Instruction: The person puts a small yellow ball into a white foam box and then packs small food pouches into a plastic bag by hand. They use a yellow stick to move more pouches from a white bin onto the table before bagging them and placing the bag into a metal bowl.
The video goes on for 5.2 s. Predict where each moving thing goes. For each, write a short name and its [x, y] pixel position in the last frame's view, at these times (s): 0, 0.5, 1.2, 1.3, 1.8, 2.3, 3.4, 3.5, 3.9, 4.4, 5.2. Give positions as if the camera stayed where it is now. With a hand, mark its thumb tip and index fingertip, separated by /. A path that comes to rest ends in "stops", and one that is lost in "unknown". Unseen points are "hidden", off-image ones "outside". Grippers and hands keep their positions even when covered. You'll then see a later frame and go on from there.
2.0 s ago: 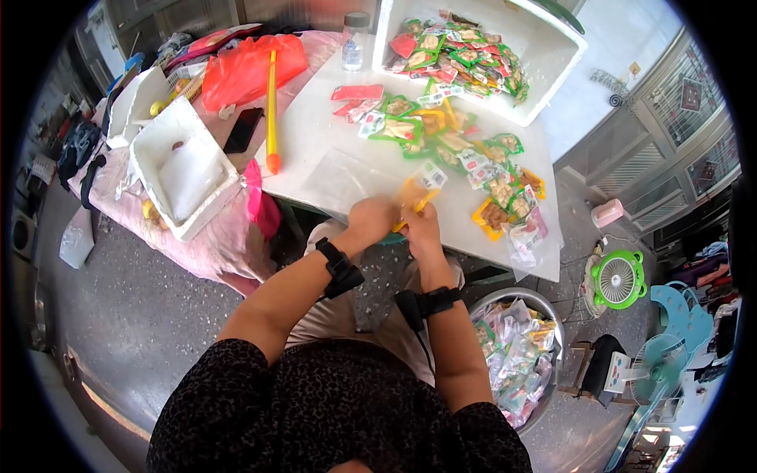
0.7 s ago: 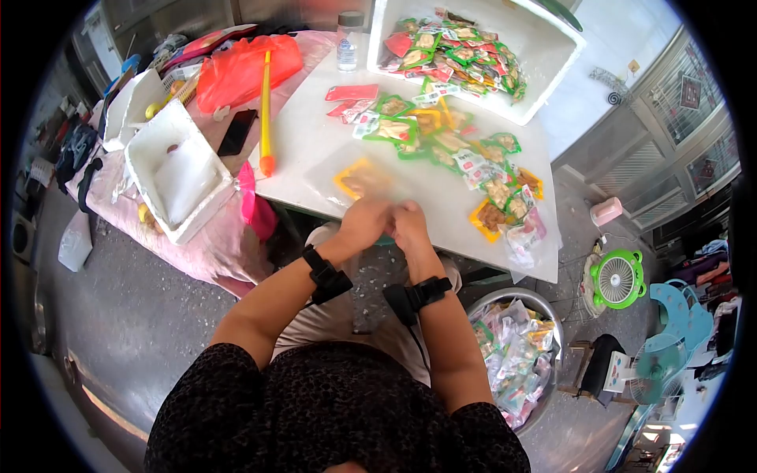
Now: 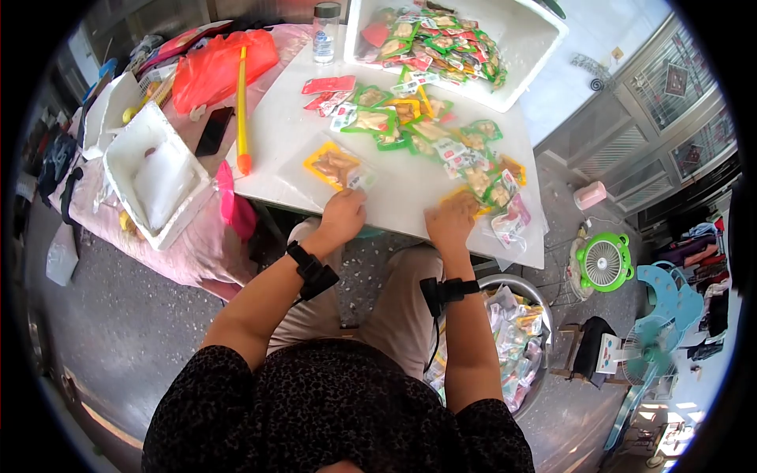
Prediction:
yellow food pouch: [466, 201] [404, 197] [397, 214] [401, 215] [403, 206] [361, 184] [322, 176] [323, 175] [327, 172] [320, 177] [316, 185]
yellow food pouch: [512, 171] [512, 171] [512, 171] [512, 171] [512, 171] [512, 171] [512, 171] [512, 171] [509, 169] [529, 156] [410, 232]
left hand: [360, 206]/[362, 200] [360, 208]/[361, 199] [360, 205]/[360, 204] [360, 202]/[359, 202] [364, 193]/[361, 194] [374, 195]/[371, 194] [357, 210]/[359, 201] [357, 211]/[359, 202] [358, 211]/[359, 202] [361, 216]/[361, 207] [354, 214]/[350, 214]
right hand: [428, 215]/[448, 203] [391, 224]/[401, 204] [417, 202]/[420, 200] [423, 207]/[422, 203] [428, 208]/[428, 201] [389, 190]/[383, 185] [531, 177]/[535, 177] [531, 178]/[534, 177] [524, 180]/[526, 179] [548, 174]/[546, 171] [444, 250]/[442, 246]

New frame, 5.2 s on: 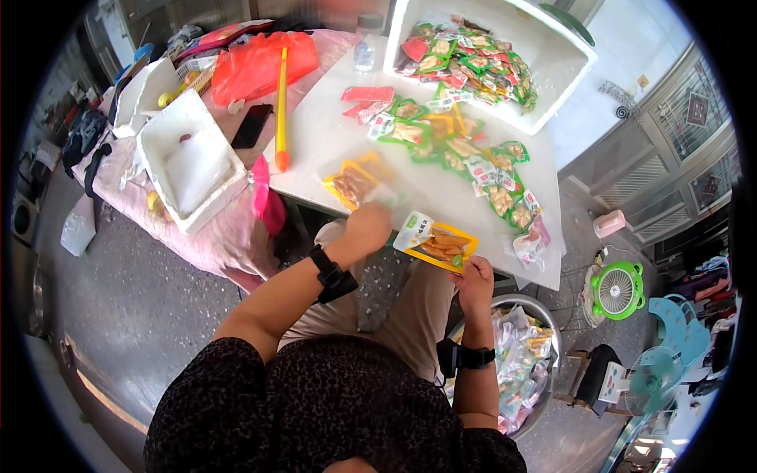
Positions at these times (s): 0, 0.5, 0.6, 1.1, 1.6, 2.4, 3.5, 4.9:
clear plastic bag: [364, 187] [368, 187] [368, 188] [368, 190] [378, 194] [449, 317] [465, 388] hidden
yellow food pouch: [377, 175] [377, 175] [377, 175] [377, 175] [395, 215] [437, 314] [466, 388] hidden
yellow food pouch: [352, 187] [352, 187] [352, 187] [349, 190] [345, 185] [455, 320] [464, 387] hidden
yellow food pouch: [436, 242] [422, 221] [414, 216] [378, 186] [401, 228] [446, 319] [466, 390] hidden
left hand: [385, 220]/[381, 220] [392, 223]/[392, 219] [394, 225]/[395, 218] [386, 239]/[391, 226] [376, 205]/[384, 199] [399, 278]/[409, 270] [355, 253]/[359, 247] [211, 178]/[202, 173]
right hand: [468, 262]/[466, 258] [445, 243]/[444, 238] [432, 235]/[431, 231] [412, 222]/[410, 216] [415, 211]/[415, 203] [477, 322]/[477, 322] [469, 396]/[470, 397] [417, 271]/[417, 264]

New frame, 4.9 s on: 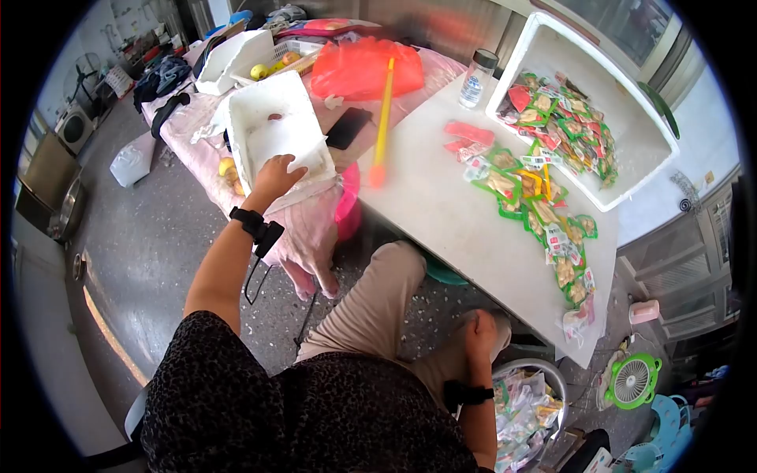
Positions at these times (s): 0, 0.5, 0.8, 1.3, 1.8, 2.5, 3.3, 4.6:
clear plastic bag: [282, 144] [349, 159] [431, 221] [452, 211] [432, 202] [436, 209] [443, 216] [453, 213]
green food pouch: hidden hidden [553, 224] [553, 224] [547, 219] [506, 261] [496, 274] [474, 219]
left hand: [300, 169]/[291, 160] [359, 194]/[354, 197] [438, 270]/[425, 268] [456, 238]/[454, 236] [454, 242]/[453, 242] [465, 244]/[463, 241] [478, 255]/[479, 246] [475, 261]/[486, 251]
right hand: [475, 320]/[477, 313] [469, 312]/[472, 306] [451, 265]/[450, 262] [471, 250]/[474, 249] [549, 235]/[555, 228] [518, 272]/[517, 267] [508, 279]/[507, 273] [494, 252]/[494, 246]

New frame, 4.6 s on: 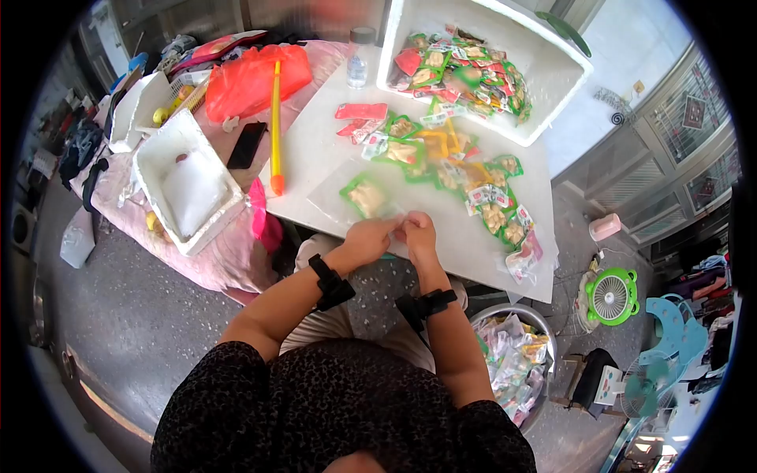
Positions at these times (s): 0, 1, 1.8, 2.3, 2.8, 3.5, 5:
clear plastic bag: [356, 197] [373, 204] [356, 201] [356, 204] [360, 203] [365, 206] [364, 207]
green food pouch: [394, 150] [408, 132] [429, 240] [424, 248] [381, 222] [360, 212] [354, 210]
left hand: [387, 237]/[397, 224] [392, 136]/[393, 134] [381, 244]/[374, 231] [382, 236]/[378, 236] [389, 240]/[384, 240] [387, 247]/[389, 235] [387, 253]/[387, 235]
right hand: [408, 222]/[407, 215] [431, 231]/[435, 224] [445, 254]/[448, 243] [437, 258]/[440, 248] [401, 232]/[399, 228] [411, 232]/[410, 231] [517, 201]/[517, 198]

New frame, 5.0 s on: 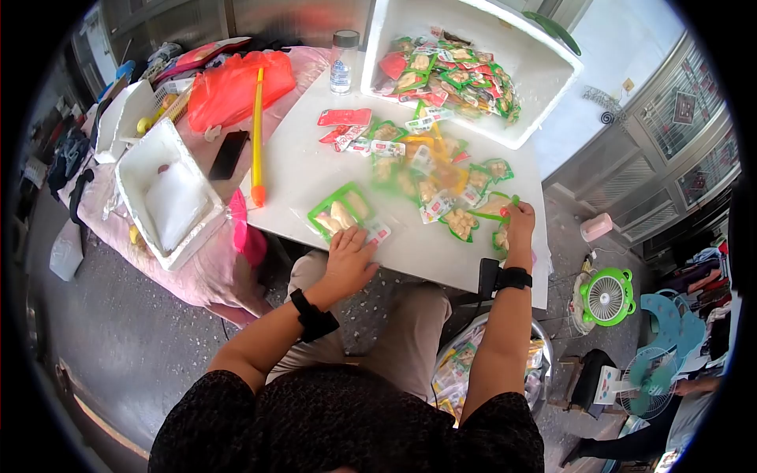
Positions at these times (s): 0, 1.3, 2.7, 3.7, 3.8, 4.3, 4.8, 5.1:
clear plastic bag: [348, 218] [346, 221] [377, 251] [524, 382] [521, 388] hidden hidden hidden
green food pouch: [360, 209] [360, 209] [377, 255] [524, 382] [521, 388] hidden hidden hidden
green food pouch: [337, 221] [333, 226] [370, 265] [521, 383] [518, 388] hidden hidden hidden
green food pouch: [487, 205] [378, 238] [382, 258] [523, 381] [521, 388] hidden hidden hidden
left hand: [373, 265]/[373, 246] [373, 259]/[375, 252] [350, 228]/[356, 223] [317, 286]/[320, 279] [317, 287]/[321, 280] [311, 276]/[311, 269] [267, 186]/[258, 168] [264, 177]/[252, 161]
right hand: [509, 205]/[509, 203] [393, 245]/[392, 241] [445, 233]/[440, 227] [534, 390]/[534, 390] [533, 398]/[532, 397] [473, 339]/[473, 336] [406, 317]/[407, 311] [408, 313]/[408, 309]

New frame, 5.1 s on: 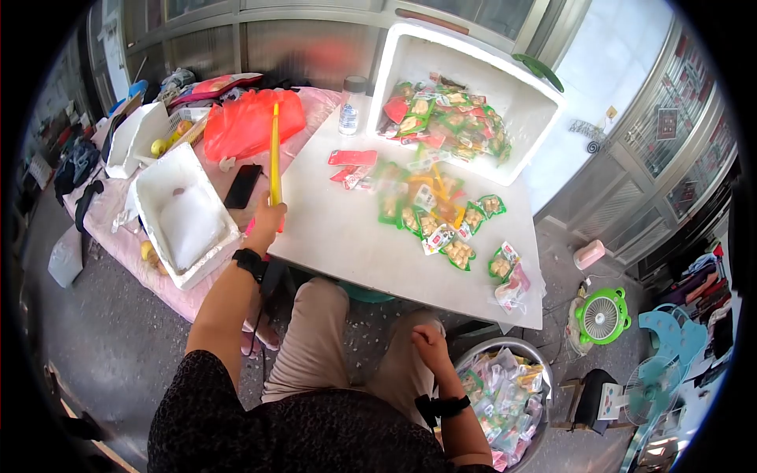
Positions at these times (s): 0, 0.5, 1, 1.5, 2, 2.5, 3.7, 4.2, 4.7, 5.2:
yellow stick with orange ends: [274, 166] [348, 175] [426, 202] [457, 146] [442, 178] [453, 219] [466, 249] [458, 176] [473, 246] [441, 165]
pile of red and green food pouches: [447, 119] [447, 119] [447, 119] [441, 117] [437, 120] [431, 125] [436, 126] stops
left hand: [281, 208]/[270, 193] [344, 314]/[331, 286] [366, 312]/[366, 289] [338, 293]/[344, 278] stops
right hand: [413, 335]/[413, 331] [344, 297]/[341, 287] [411, 289]/[408, 287] [460, 188]/[464, 179] [447, 234]/[453, 224] [464, 307]/[472, 292] [469, 335]/[477, 319] [458, 225]/[463, 217] [478, 325]/[484, 310] [443, 207]/[444, 202]

